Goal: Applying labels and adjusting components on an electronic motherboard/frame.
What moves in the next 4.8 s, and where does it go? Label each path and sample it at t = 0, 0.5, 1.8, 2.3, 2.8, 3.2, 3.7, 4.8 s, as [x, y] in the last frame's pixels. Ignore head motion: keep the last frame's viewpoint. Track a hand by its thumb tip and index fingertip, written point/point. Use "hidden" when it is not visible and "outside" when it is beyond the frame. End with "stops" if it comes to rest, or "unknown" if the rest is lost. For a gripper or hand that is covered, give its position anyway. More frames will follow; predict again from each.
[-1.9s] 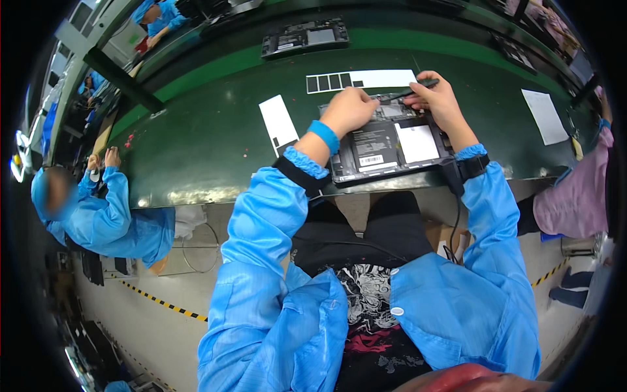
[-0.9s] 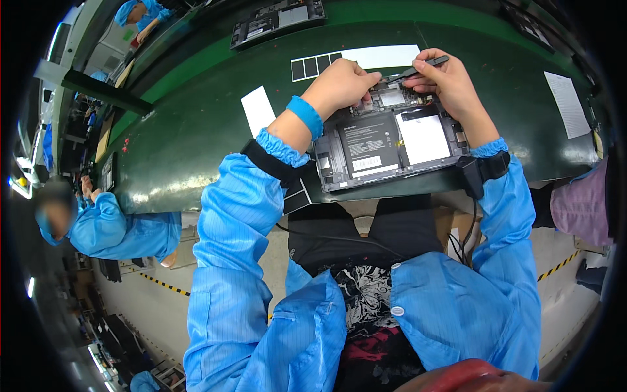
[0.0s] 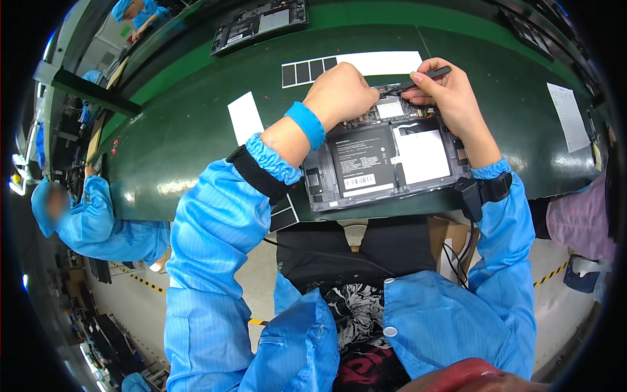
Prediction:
black tweezers: [419, 79] [412, 78] [424, 91] [435, 71] [272, 151] [298, 125] [387, 97] [384, 101]
right hand: [414, 74]/[416, 73] [406, 83]/[408, 84] [416, 82]/[412, 83] [437, 62]/[428, 63] [263, 158]/[273, 148] [279, 128]/[280, 123] [378, 89]/[375, 91] [375, 95]/[375, 97]

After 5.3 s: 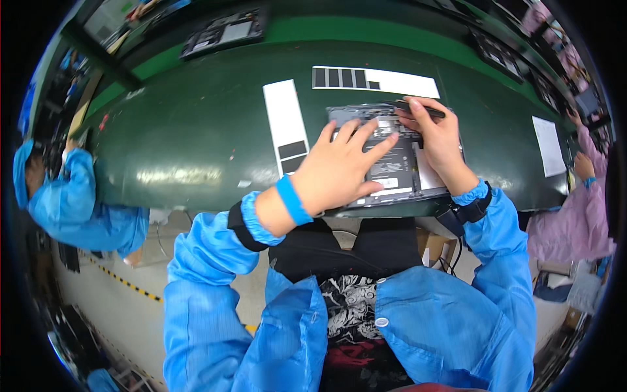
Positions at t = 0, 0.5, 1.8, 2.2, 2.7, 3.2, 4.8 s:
black tweezers: [419, 108] [336, 124] [373, 114] [469, 109] [458, 123] [457, 119] hidden
open tablet chassis with battery: [394, 157] [394, 157] [394, 157] [394, 157] [394, 157] [394, 157] [409, 154]
left hand: [375, 179]/[391, 136] [316, 174]/[298, 141] [315, 168]/[298, 139] [454, 162]/[448, 133] [446, 179]/[447, 153] [440, 187]/[445, 164] [377, 197]/[362, 165]
right hand: [415, 102]/[406, 98] [325, 125]/[333, 121] [363, 112]/[358, 105] [472, 103]/[463, 101] [459, 117]/[451, 116] [457, 115]/[451, 113] [466, 156]/[467, 139]

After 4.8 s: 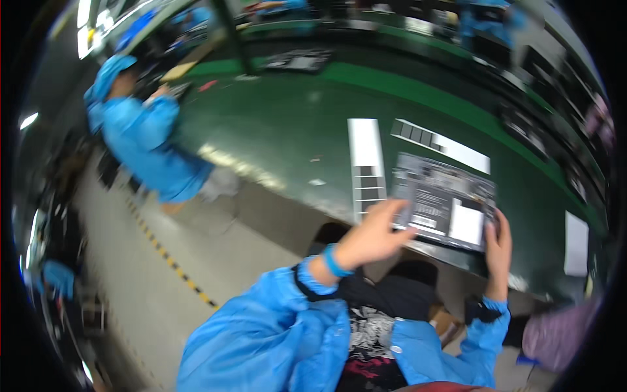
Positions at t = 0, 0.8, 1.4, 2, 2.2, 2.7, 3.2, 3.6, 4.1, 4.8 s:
black tweezers: hidden hidden hidden hidden hidden hidden [454, 145] [450, 144] [480, 150] [493, 168]
open tablet chassis with battery: [444, 203] [430, 86] [338, 64] stops
open tablet chassis with battery: [524, 129] [524, 129] [505, 123] [505, 122] [501, 133] [431, 205] stops
left hand: [411, 230]/[406, 203] [355, 192]/[354, 170] [349, 201]/[353, 175] [355, 189]/[358, 167] [371, 196]/[367, 163] [397, 221]/[396, 190] [436, 165]/[428, 146] [437, 169]/[429, 150] [435, 158]/[425, 145] [413, 151]/[406, 147]
right hand: [491, 225]/[495, 212] [430, 89]/[433, 87] [530, 144]/[537, 148] [543, 146]/[545, 142] [544, 170]/[546, 167] [502, 223]/[500, 221] [456, 141]/[451, 146] [450, 141]/[448, 142] [483, 144]/[479, 144] [498, 168]/[491, 163]

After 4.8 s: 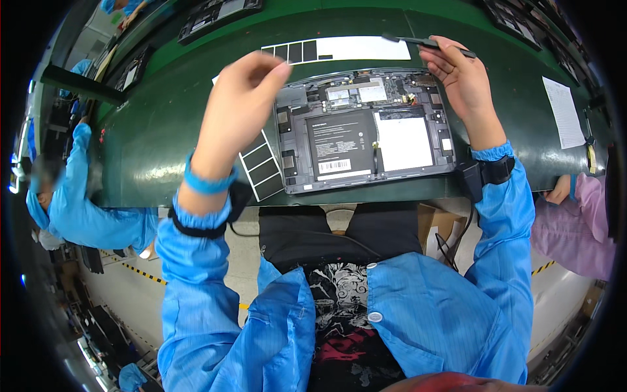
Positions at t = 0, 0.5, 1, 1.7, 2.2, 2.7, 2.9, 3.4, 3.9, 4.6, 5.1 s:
black tweezers: [436, 45] [469, 115] [461, 123] [493, 94] [511, 76] [519, 81] [518, 82] [532, 89] [533, 89] [490, 76] [433, 74]
open tablet chassis with battery: [364, 130] [363, 127] [365, 129] [342, 127] outside outside outside [232, 9] stops
open tablet chassis with battery: [511, 22] [511, 22] [511, 22] [511, 22] [511, 22] [511, 22] [511, 22] [516, 17] [527, 3] [388, 133] [381, 138]
left hand: [291, 75]/[286, 74] [287, 164]/[283, 137] [307, 191]/[292, 151] [288, 160]/[276, 132] outside [297, 15]/outside [293, 6]/outside [465, 10]/[444, 6] outside [318, 165]/[296, 166] [381, 86]/[370, 96]
right hand: [444, 43]/[431, 39] [478, 112]/[466, 103] [479, 129]/[469, 119] [464, 132]/[453, 124] [519, 76]/[512, 70] [517, 77]/[513, 74] [515, 75]/[511, 71] [530, 79]/[528, 76] [533, 80]/[530, 79] [502, 71]/[497, 65] [431, 67]/[422, 60]

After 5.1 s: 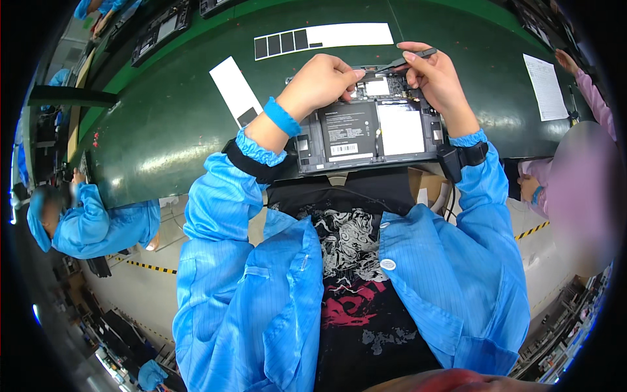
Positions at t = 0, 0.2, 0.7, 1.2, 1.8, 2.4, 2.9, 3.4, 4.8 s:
black tweezers: [409, 60] [405, 65] [407, 65] [411, 64] [409, 63] [430, 56] [281, 74] [275, 81] [376, 68]
left hand: [362, 74]/[353, 81] [363, 78]/[355, 84] [367, 75]/[354, 83] [366, 75]/[353, 82] [373, 75]/[350, 82] [278, 107]/[268, 107] [269, 126]/[250, 109] [274, 127]/[251, 107] [351, 131]/[340, 105]
right hand: [407, 55]/[399, 46] [408, 59]/[400, 53] [406, 59]/[401, 58] [404, 59]/[400, 58] [404, 60]/[401, 58] [428, 46]/[415, 40] [271, 79]/[277, 74] [265, 84]/[267, 78] [372, 62]/[369, 60]

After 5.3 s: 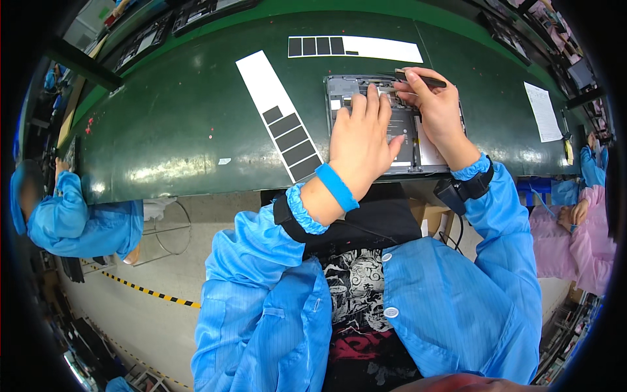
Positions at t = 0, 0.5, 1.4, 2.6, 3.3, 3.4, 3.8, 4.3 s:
black tweezers: [421, 78] [331, 81] [322, 65] [456, 95] [457, 96] [457, 97] [480, 91] [464, 131]
left hand: [396, 136]/[382, 97] [301, 132]/[272, 113] [305, 135]/[271, 111] [448, 157]/[450, 131] [453, 156]/[450, 120] [453, 156]/[450, 119] [447, 153]/[441, 114] [352, 168]/[334, 136]
right hand: [410, 75]/[404, 71] [321, 86]/[322, 83] [315, 64]/[312, 63] [460, 91]/[452, 88] [460, 90]/[453, 86] [460, 90]/[453, 86] [479, 84]/[467, 79] [457, 131]/[458, 114]

